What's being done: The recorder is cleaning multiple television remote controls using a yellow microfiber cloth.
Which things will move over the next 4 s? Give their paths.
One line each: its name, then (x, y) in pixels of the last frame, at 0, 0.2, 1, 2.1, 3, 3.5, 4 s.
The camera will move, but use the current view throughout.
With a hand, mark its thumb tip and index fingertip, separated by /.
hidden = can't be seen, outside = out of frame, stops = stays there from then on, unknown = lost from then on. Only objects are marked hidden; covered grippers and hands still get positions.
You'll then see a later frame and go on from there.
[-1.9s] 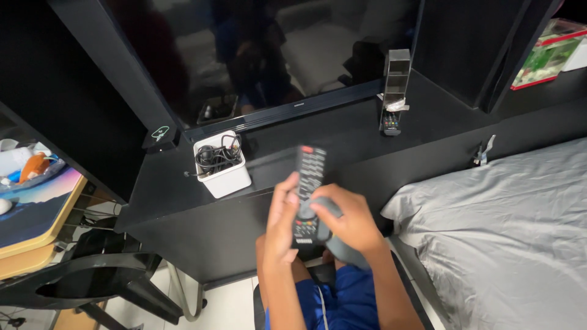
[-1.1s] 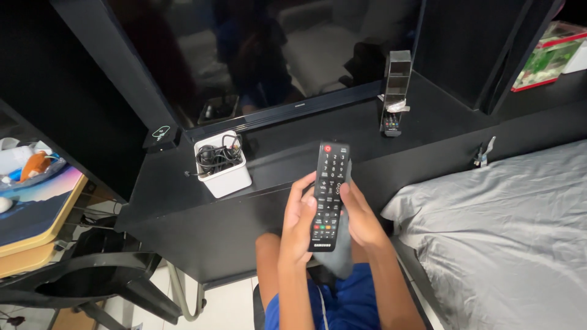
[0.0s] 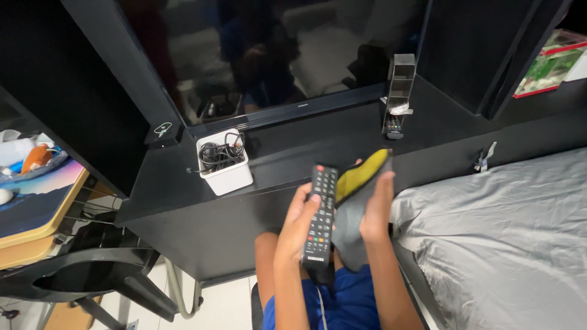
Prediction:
black Samsung TV remote: (321, 215) (317, 208) (343, 228) hidden (319, 175) (337, 194) (364, 221)
yellow and gray microfiber cloth: (358, 204) (328, 253) (338, 184) (372, 209) (343, 207) (370, 206) (401, 230)
left hand: (317, 195)/(323, 186) (307, 188)/(316, 186) (342, 211)/(349, 202) (345, 212)/(354, 183) (336, 190)/(313, 172) (353, 213)/(355, 187) (374, 242)/(372, 196)
right hand: (386, 173)/(380, 156) (340, 188)/(336, 189) (367, 192)/(354, 188) (349, 206)/(358, 184) (335, 221)/(326, 197) (351, 196)/(379, 165) (370, 182)/(377, 161)

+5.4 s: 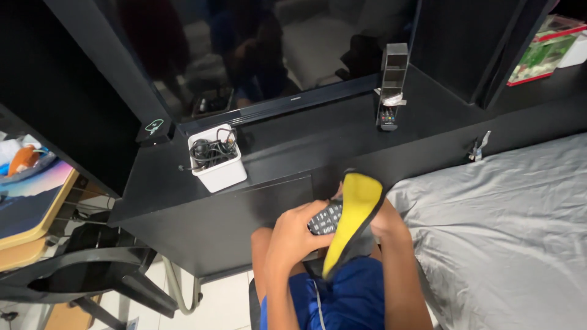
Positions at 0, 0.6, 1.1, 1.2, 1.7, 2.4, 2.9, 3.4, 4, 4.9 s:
black Samsung TV remote: (327, 219) (307, 197) (289, 191) (295, 182) (289, 192) (321, 205) (326, 202) (330, 208) (304, 201) (306, 205)
yellow and gray microfiber cloth: (354, 220) (354, 217) (297, 228) (288, 215) (301, 243) (342, 206) (352, 193) (358, 207) (346, 228) (345, 237)
left hand: (337, 234)/(329, 208) (289, 188)/(312, 167) (288, 196)/(297, 181) (291, 196)/(305, 183) (268, 194)/(285, 175) (317, 202)/(318, 183) (325, 202)/(327, 176) (335, 211)/(340, 197) (310, 206)/(310, 185) (313, 212)/(327, 193)
right hand: (347, 191)/(342, 185) (345, 181)/(352, 157) (288, 234)/(283, 200) (291, 224)/(293, 182) (307, 251)/(314, 212) (333, 194)/(334, 181) (344, 184)/(339, 172) (369, 184)/(361, 171) (337, 203)/(322, 179) (350, 201)/(339, 197)

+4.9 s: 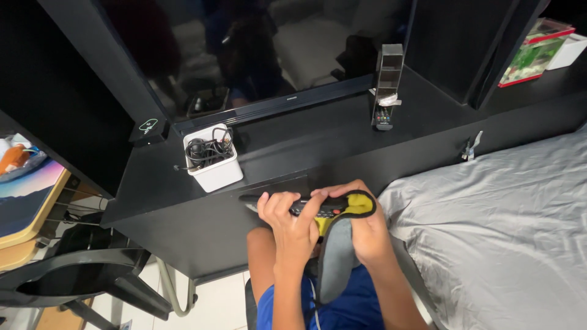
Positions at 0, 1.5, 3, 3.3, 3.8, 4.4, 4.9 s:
black Samsung TV remote: (301, 206) (367, 207) (398, 196) (361, 178) (363, 188) (352, 178) (353, 173)
yellow and gray microfiber cloth: (340, 238) (376, 213) (410, 224) (370, 206) (367, 202) (353, 208) (362, 216)
left hand: (307, 213)/(322, 195) (362, 223)/(366, 190) (379, 219)/(367, 218) (350, 213)/(355, 215) (342, 217)/(355, 210) (332, 207)/(346, 213) (337, 212)/(348, 211)
right hand: (345, 202)/(334, 198) (385, 188)/(392, 169) (454, 188)/(418, 167) (381, 176)/(365, 167) (377, 190)/(369, 164) (340, 201)/(341, 183) (361, 189)/(347, 174)

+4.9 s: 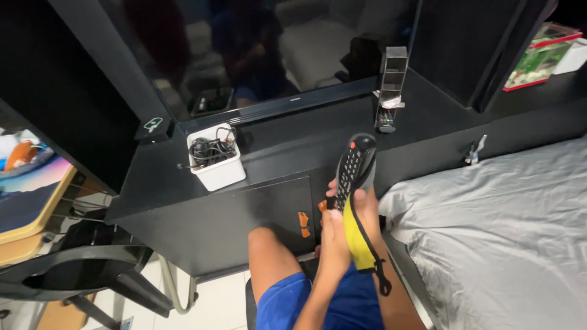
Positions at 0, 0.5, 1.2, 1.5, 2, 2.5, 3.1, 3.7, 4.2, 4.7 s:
black Samsung TV remote: (350, 176) (323, 187) (287, 205) (263, 214) (239, 201) (304, 206) (283, 227) (280, 226) (282, 231) (292, 241)
yellow and gray microfiber cloth: (360, 218) (346, 231) (323, 244) (302, 265) (308, 253) (354, 197) (305, 216) (314, 237) (308, 242) (309, 238)
left hand: (336, 214)/(346, 213) (314, 212)/(305, 195) (298, 212)/(272, 180) (265, 206)/(247, 193) (185, 185)/(177, 177) (269, 194)/(261, 186) (244, 201)/(255, 198) (239, 198)/(271, 187) (247, 199)/(275, 187) (257, 200)/(289, 191)
right hand: (358, 192)/(345, 177) (338, 199)/(326, 198) (301, 226)/(298, 231) (283, 253)/(285, 226) (300, 236)/(306, 241) (368, 186)/(344, 181) (325, 220)/(318, 209) (314, 216)/(305, 194) (297, 229)/(284, 210) (302, 224)/(296, 200)

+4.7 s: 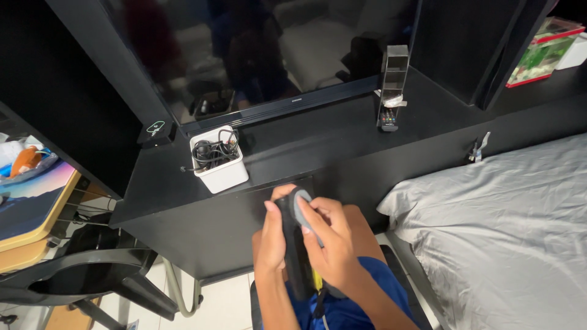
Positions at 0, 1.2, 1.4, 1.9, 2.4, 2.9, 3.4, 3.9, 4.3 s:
black Samsung TV remote: (296, 243) (293, 248) (291, 248) (288, 246) (296, 250) (284, 231) (271, 227) (309, 211) (273, 220)
yellow and gray microfiber cloth: (314, 240) (312, 263) (316, 266) (310, 261) (310, 248) (312, 270) (293, 248) (315, 234) (285, 236)
left hand: (261, 201)/(294, 191) (258, 197)/(290, 190) (253, 198)/(285, 189) (247, 197)/(281, 189) (277, 199)/(297, 197) (247, 194)/(276, 190) (233, 201)/(262, 193) (296, 203)/(309, 180) (242, 205)/(266, 183)
right hand: (307, 226)/(300, 202) (308, 247)/(290, 245) (306, 238)/(288, 223) (306, 247)/(293, 239) (304, 231)/(303, 204) (297, 248)/(292, 245) (287, 259)/(280, 240) (308, 234)/(322, 191) (290, 256)/(283, 211)

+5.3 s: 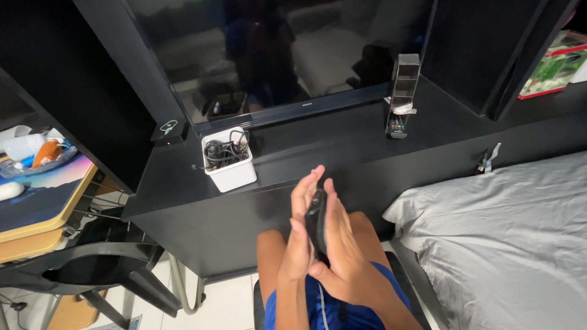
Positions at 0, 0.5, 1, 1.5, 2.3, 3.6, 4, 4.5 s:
black Samsung TV remote: (316, 225) (316, 232) (312, 219) (329, 221) (333, 223) (332, 244) (328, 245) (316, 245)
yellow and gray microfiber cloth: (324, 237) (328, 230) (330, 229) (341, 235) (340, 234) (351, 238) (347, 242) (321, 252)
left hand: (286, 221)/(311, 173) (315, 219)/(316, 181) (311, 220)/(302, 181) (334, 232)/(330, 188) (334, 236)/(348, 196) (315, 208)/(339, 203) (313, 211)/(335, 203) (280, 201)/(305, 186)
right hand: (310, 269)/(333, 195) (326, 244)/(328, 193) (320, 248)/(325, 196) (320, 245)/(338, 202) (319, 239)/(344, 213) (341, 222)/(345, 214) (336, 228)/(340, 220) (320, 237)/(315, 223)

